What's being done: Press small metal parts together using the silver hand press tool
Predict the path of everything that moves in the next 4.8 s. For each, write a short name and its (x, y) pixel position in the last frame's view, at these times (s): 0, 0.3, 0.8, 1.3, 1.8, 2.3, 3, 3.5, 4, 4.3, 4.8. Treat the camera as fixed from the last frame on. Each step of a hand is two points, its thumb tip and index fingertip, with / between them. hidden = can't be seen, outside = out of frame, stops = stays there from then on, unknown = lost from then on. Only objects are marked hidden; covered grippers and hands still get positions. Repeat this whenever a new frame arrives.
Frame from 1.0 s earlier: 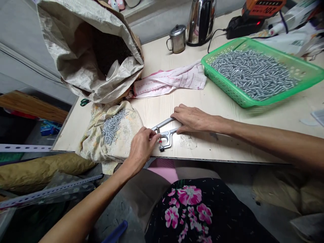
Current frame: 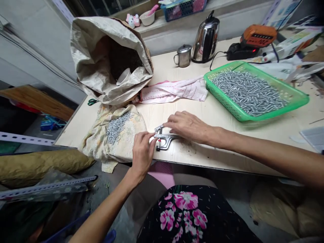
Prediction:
silver hand press tool: (167, 136) (162, 130) (161, 130) (161, 130) (168, 138) (167, 138) (168, 139) (168, 139) (168, 138) (174, 136) (174, 132)
left hand: (156, 138)/(156, 133) (152, 154)/(154, 150) (119, 133)/(121, 135) (122, 132)/(125, 134) (160, 141)/(160, 143) (161, 143)/(160, 146) (161, 145)/(158, 150) (161, 147)/(158, 150) (162, 141)/(158, 139) (177, 140)/(176, 128) (176, 135)/(176, 130)
right hand: (170, 132)/(165, 128) (157, 146)/(161, 148) (157, 145)/(161, 151) (167, 119)/(165, 118) (178, 139)/(178, 138) (178, 139)/(180, 142) (179, 138)/(179, 142) (176, 144)/(171, 123) (177, 139)/(178, 131) (180, 141)/(178, 129) (178, 135)/(181, 129)

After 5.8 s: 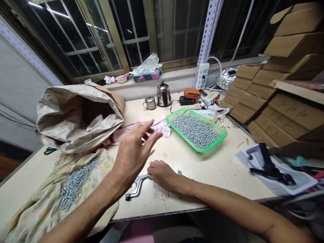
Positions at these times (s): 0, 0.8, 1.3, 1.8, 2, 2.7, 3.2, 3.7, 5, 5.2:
silver hand press tool: (139, 178) (136, 181) (136, 183) (133, 183) (132, 185) (133, 186) (134, 188) (136, 187) (142, 175) (135, 183)
small metal part: hidden hidden hidden (106, 190) (123, 197) (125, 200) (126, 201) (126, 202) (125, 197) (125, 197)
left hand: (155, 136)/(153, 126) (86, 185)/(86, 187) (86, 187)/(89, 189) (107, 188)/(108, 190) (123, 194)/(125, 197) (127, 198)/(125, 207) (129, 199)/(123, 209) (133, 199)/(119, 210) (144, 179)/(143, 170) (128, 179)/(125, 182)
right hand: (148, 177)/(150, 176) (147, 180)/(151, 181) (148, 179)/(152, 182) (146, 180)/(150, 183) (146, 181)/(149, 185) (147, 180)/(150, 184) (147, 181)/(150, 184) (150, 188)/(140, 165) (149, 176)/(148, 169) (149, 185)/(144, 170)

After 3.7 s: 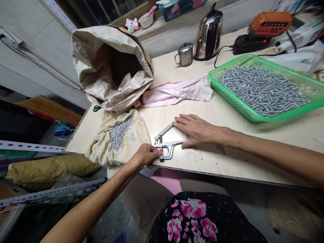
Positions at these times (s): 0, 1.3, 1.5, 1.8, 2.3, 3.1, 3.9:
silver hand press tool: (169, 144) (174, 136) (168, 141) (168, 141) (166, 139) (167, 142) (168, 142)
left hand: (167, 153)/(156, 158) (177, 139)/(175, 131) (163, 137)/(159, 138) (162, 150)/(155, 155) (257, 48)/(224, 27) (124, 137)/(126, 140) (161, 149)/(159, 153)
right hand: (182, 148)/(173, 126) (182, 137)/(180, 131) (183, 145)/(177, 131) (178, 140)/(179, 142) (179, 137)/(180, 139) (180, 141)/(181, 144) (182, 138)/(183, 144)

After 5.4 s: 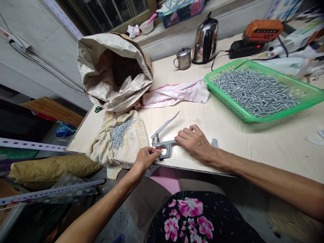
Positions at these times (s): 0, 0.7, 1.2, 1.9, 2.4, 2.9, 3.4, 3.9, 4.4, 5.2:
silver hand press tool: (167, 143) (168, 144) (167, 143) (174, 134) (169, 139) (167, 140) (169, 142) (170, 140) (170, 142) (166, 140)
left hand: (163, 152)/(159, 156) (163, 153)/(160, 157) (163, 148)/(159, 146) (177, 134)/(175, 136) (171, 140)/(165, 127) (152, 151)/(157, 147) (164, 156)/(163, 154) (205, 82)/(205, 72) (131, 127)/(132, 129) (141, 139)/(144, 139)
right hand: (179, 137)/(181, 141) (180, 146)/(172, 125) (180, 144)/(178, 131) (180, 134)/(180, 132) (180, 141)/(175, 126) (179, 140)/(174, 134) (181, 143)/(176, 138) (183, 141)/(177, 138) (187, 144)/(177, 136) (173, 139)/(173, 138)

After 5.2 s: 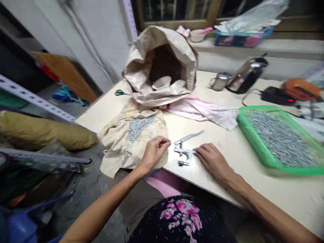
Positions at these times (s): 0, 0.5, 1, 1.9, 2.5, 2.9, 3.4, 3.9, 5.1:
small metal part: (170, 143) (183, 156) (184, 157) (189, 156) (186, 159) (184, 159) (185, 159) (187, 158) (188, 160)
left hand: (170, 143)/(171, 144) (182, 154)/(180, 157) (183, 155)/(180, 159) (188, 155)/(181, 158) (182, 158)/(181, 161) (181, 158)/(181, 163) (182, 158)/(181, 162) (183, 156)/(182, 160) (186, 160)/(184, 161)
right hand: (197, 154)/(194, 152) (202, 153)/(198, 152) (199, 154)/(197, 153) (201, 153)/(198, 154) (200, 154)/(197, 155) (197, 158)/(196, 137) (198, 158)/(198, 142) (200, 159)/(198, 146) (202, 155)/(199, 158)

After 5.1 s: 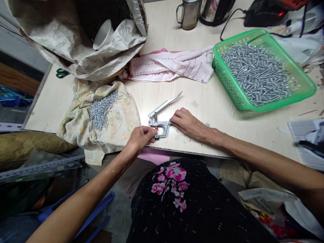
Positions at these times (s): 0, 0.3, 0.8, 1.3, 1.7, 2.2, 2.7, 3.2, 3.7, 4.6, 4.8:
silver hand press tool: (164, 124) (163, 124) (164, 123) (165, 122) (170, 119) (171, 114) (160, 118) (158, 117) (158, 113) (157, 115) (157, 116)
small metal part: (156, 132) (157, 133) (157, 133) (154, 130) (154, 130) (154, 130) (154, 130) (150, 126) hidden hidden hidden
left hand: (158, 132)/(156, 134) (157, 132)/(156, 136) (157, 132)/(157, 136) (159, 126)/(155, 123) (171, 122)/(169, 108) (172, 118)/(171, 112) (144, 124)/(143, 127) (153, 121)/(148, 129) (145, 100)/(140, 105) (101, 104)/(104, 105) (112, 105)/(114, 106)
right hand: (172, 123)/(171, 126) (170, 124)/(171, 124) (171, 127)/(167, 102) (172, 124)/(172, 110) (176, 122)/(175, 110) (174, 117)/(177, 113) (172, 124)/(170, 118) (175, 119)/(173, 120) stops

